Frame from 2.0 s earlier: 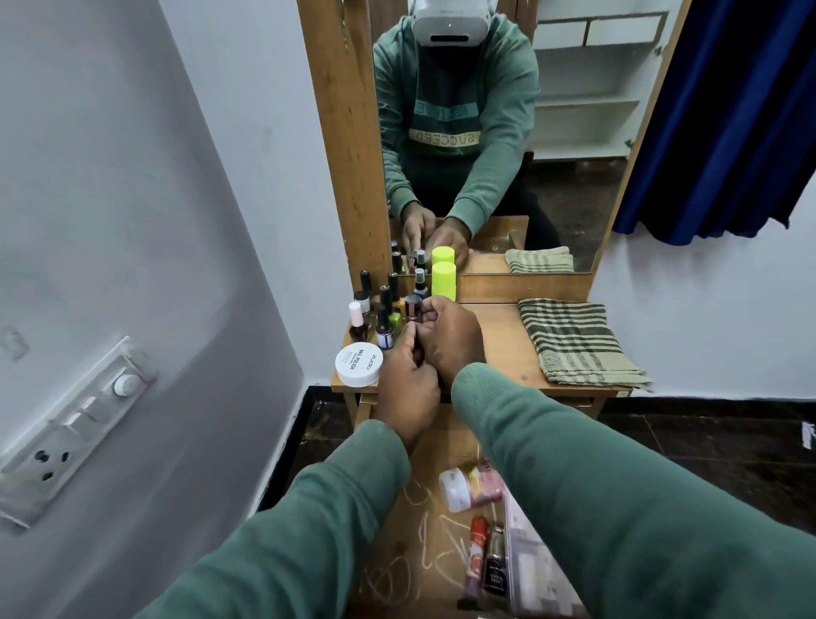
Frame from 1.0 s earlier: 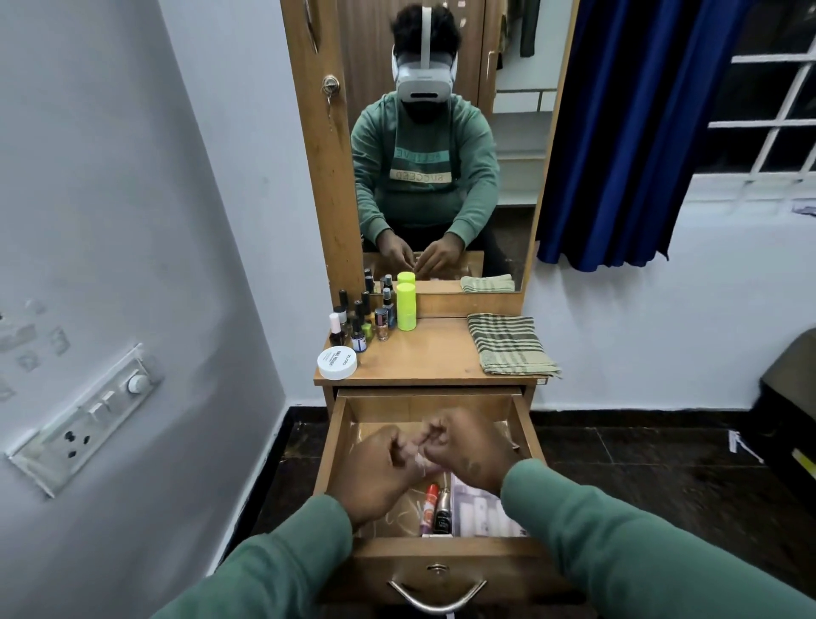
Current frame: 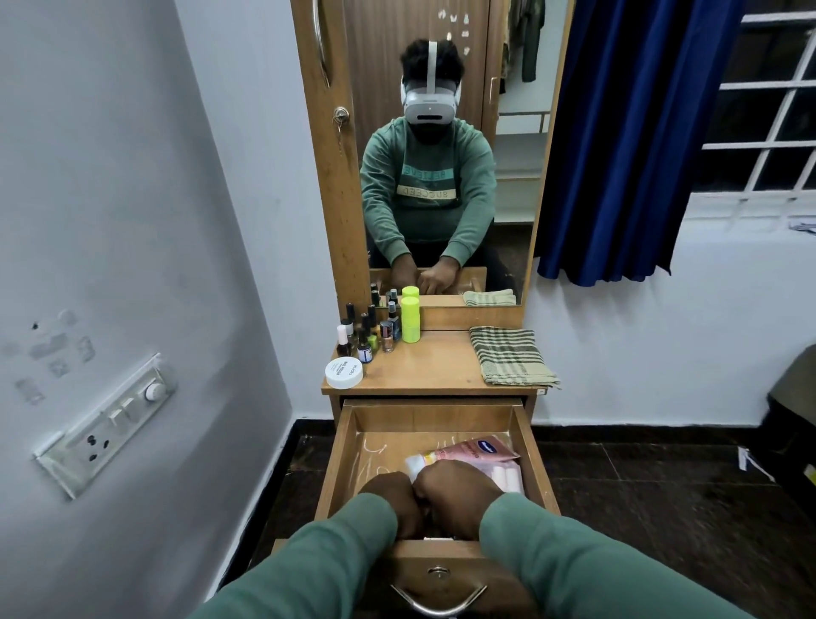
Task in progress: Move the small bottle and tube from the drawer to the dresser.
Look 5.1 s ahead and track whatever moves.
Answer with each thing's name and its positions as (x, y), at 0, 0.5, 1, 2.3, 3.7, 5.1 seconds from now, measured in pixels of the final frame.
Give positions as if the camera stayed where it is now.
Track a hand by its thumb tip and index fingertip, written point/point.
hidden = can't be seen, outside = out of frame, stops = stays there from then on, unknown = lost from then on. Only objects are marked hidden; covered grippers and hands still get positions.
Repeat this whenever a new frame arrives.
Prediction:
left hand: (415, 515)/(405, 502) (398, 410)/(384, 416) (387, 365)/(382, 342) (424, 464)/(419, 461) (386, 426)/(389, 427) (407, 440)/(412, 445)
right hand: (435, 497)/(424, 483) (397, 439)/(393, 438) (384, 352)/(383, 348) (425, 458)/(427, 463) (389, 401)/(402, 413) (403, 408)/(407, 427)

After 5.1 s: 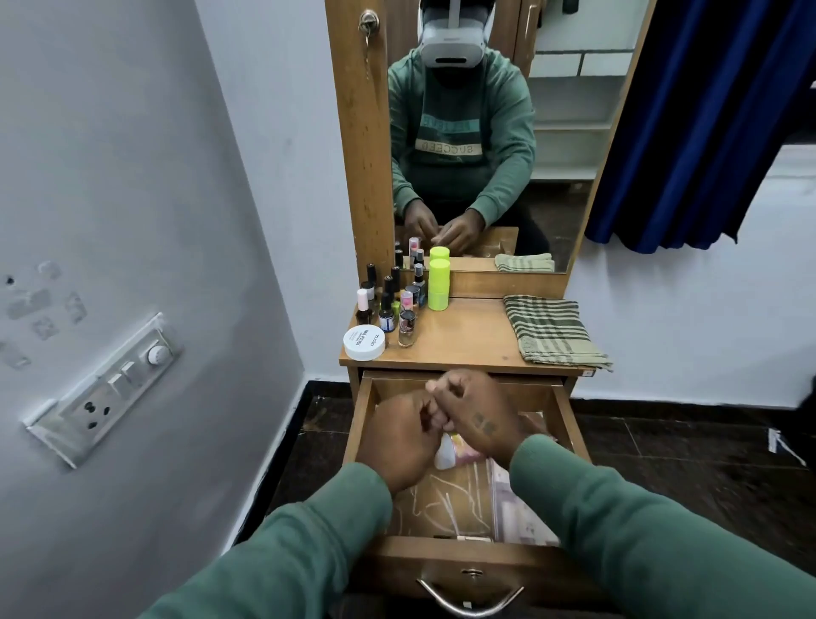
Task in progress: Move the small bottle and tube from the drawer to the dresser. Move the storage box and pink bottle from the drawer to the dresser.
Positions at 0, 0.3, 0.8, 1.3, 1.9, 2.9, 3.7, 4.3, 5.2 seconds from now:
small amber bottle with black cap: hidden hidden hidden hidden (448, 400) (431, 301) stops
clear plastic storage box: (518, 513) (518, 513) (518, 513) (518, 513) (518, 513) (518, 513) (518, 513) (567, 522) (530, 427)
left hand: (436, 423)/(442, 430) (443, 520)/(444, 515) (440, 500)/(431, 499) (429, 500)/(425, 491) (437, 402)/(442, 392) (449, 314)/(428, 308) (491, 417)/(510, 398) (507, 484)/(485, 455) (480, 412)/(468, 402)
right hand: (432, 387)/(436, 409) (471, 508)/(460, 501) (461, 508)/(454, 488) (469, 487)/(450, 483) (452, 418)/(450, 412) (430, 317)/(433, 318) (503, 390)/(501, 388) (558, 451)/(539, 442) (548, 418)/(550, 414)

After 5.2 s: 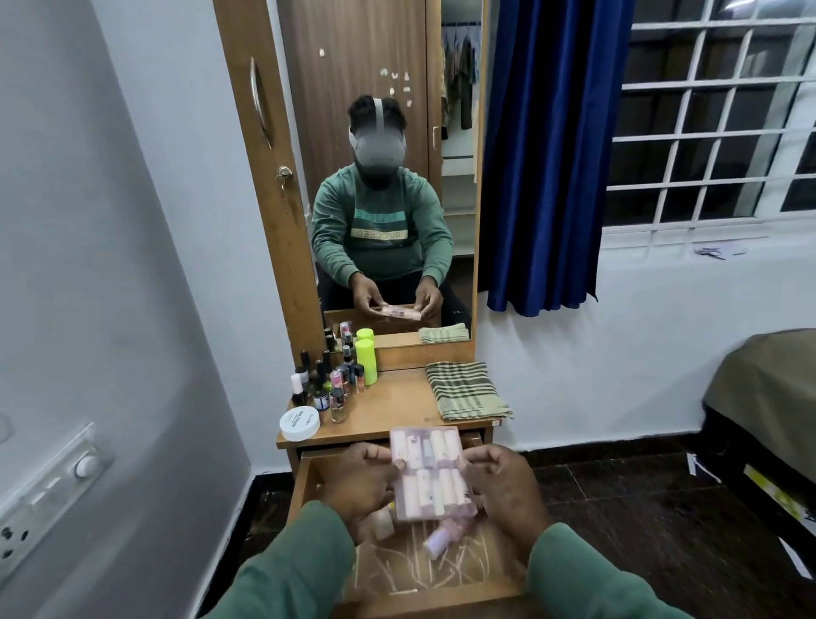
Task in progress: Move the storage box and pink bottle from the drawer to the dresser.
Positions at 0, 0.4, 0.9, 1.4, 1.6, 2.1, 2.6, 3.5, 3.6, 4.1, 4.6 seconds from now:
clear plastic storage box: (431, 473) (405, 401) (401, 391) stops
small pink bottle: (447, 534) (447, 534) (447, 534) (447, 534) (447, 534) (447, 528) (444, 534) (419, 437) (413, 415) (393, 373) (385, 376)
left hand: (402, 471)/(393, 464) (387, 416)/(383, 394) (401, 417)/(377, 389) (400, 419)/(401, 399) (416, 461)/(427, 462) (446, 528)/(445, 517) (445, 536)/(440, 525) (380, 441)/(385, 425) (385, 434)/(391, 415) (381, 388)/(386, 368) (385, 381)/(383, 370)
right hand: (461, 468)/(463, 463) (428, 397)/(430, 405) (422, 385)/(427, 390) (428, 388)/(431, 384) (431, 429)/(429, 438) (438, 533)/(445, 515) (440, 533)/(440, 523) (414, 456)/(420, 435) (404, 430)/(415, 412) (387, 367)/(390, 378) (394, 364)/(392, 374)

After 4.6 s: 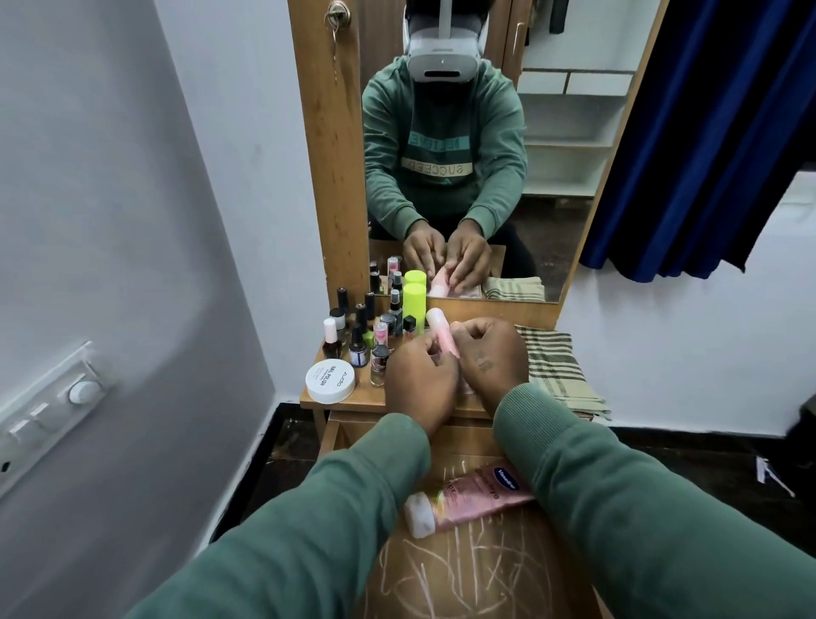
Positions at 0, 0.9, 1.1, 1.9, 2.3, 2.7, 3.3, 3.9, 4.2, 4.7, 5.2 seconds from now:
pink Vaseline lotion tube: (469, 498) (469, 498) (469, 498) (458, 499) (455, 496) (476, 495) (505, 364) (480, 348) stops
left hand: (446, 347)/(442, 329) (439, 356)/(430, 329) (459, 377)/(462, 350) (505, 540)/(523, 561) (498, 539)/(506, 520) (506, 553)/(496, 500) (481, 376)/(475, 347) (463, 364)/(465, 344) (473, 360)/(476, 333) (571, 371)/(585, 349) (549, 395)/(551, 377)
right hand: (457, 325)/(453, 336) (474, 351)/(465, 350) (476, 365)/(464, 363) (487, 473)/(467, 463) (472, 480)/(458, 488) (474, 486)/(469, 463) (508, 354)/(515, 332) (487, 347)/(491, 336) (500, 346)/(506, 330) (596, 360)/(577, 322) (566, 412)/(550, 397)

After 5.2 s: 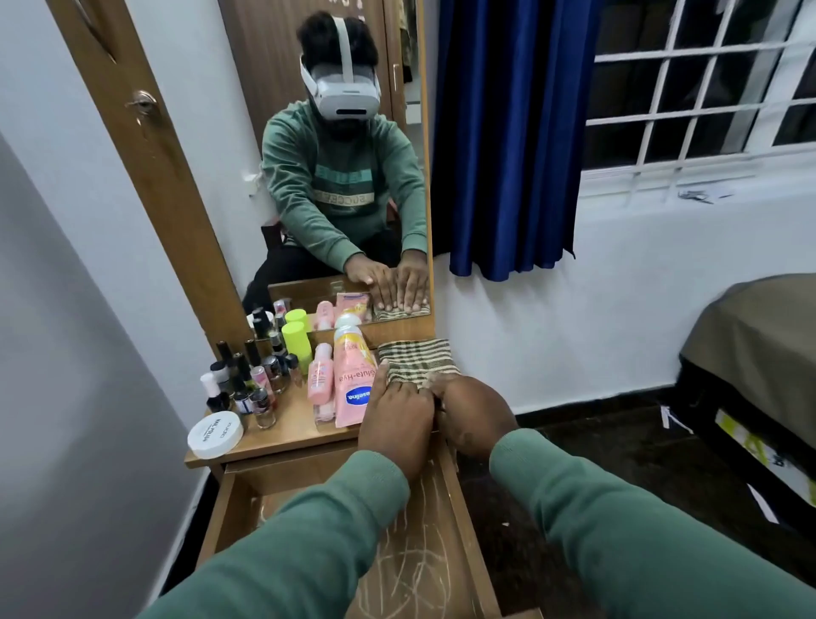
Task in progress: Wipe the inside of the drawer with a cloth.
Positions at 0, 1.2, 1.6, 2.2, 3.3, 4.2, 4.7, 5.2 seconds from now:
green checked cloth: (420, 366) (379, 534) (383, 463) (350, 498) (262, 529) (275, 528) (291, 572) (347, 511)
left hand: (417, 399)/(422, 382) (364, 490)/(367, 479) (309, 529)/(319, 525) (271, 540)/(292, 524) (163, 494)/(245, 466) (140, 509)/(238, 471) (200, 480)/(277, 488) (321, 518)/(337, 500)
right hand: (439, 411)/(428, 401) (401, 461)/(388, 471) (393, 466)/(409, 463) (376, 496)/(376, 477) (292, 516)/(261, 510) (287, 523)/(273, 508) (313, 550)/(281, 556) (376, 507)/(350, 516)

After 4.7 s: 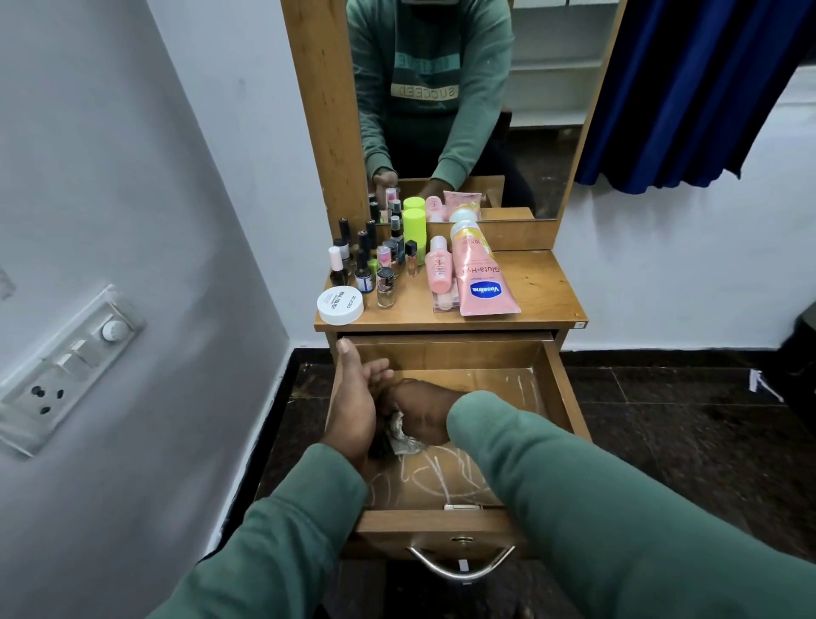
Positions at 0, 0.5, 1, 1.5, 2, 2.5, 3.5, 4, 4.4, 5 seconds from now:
green checked cloth: (402, 433) (456, 393) (492, 390) (466, 416) (383, 404) (378, 456) (422, 448) (390, 450) (409, 467) (379, 399)
left hand: (342, 336)/(393, 362) (445, 391)/(448, 382) (458, 422)/(452, 393) (361, 352)/(399, 367) (260, 369)/(357, 353) (263, 367)/(359, 355) (267, 367)/(363, 354) (266, 368)/(364, 351) (255, 377)/(349, 354) (245, 383)/(338, 357)
right hand: (418, 420)/(386, 420) (478, 396)/(451, 399) (502, 383)/(498, 374) (478, 406)/(468, 389) (403, 403)/(380, 396) (391, 443)/(366, 451) (455, 447)/(437, 471) (398, 440)/(377, 444) (441, 462)/(411, 496) (411, 392)/(369, 400)

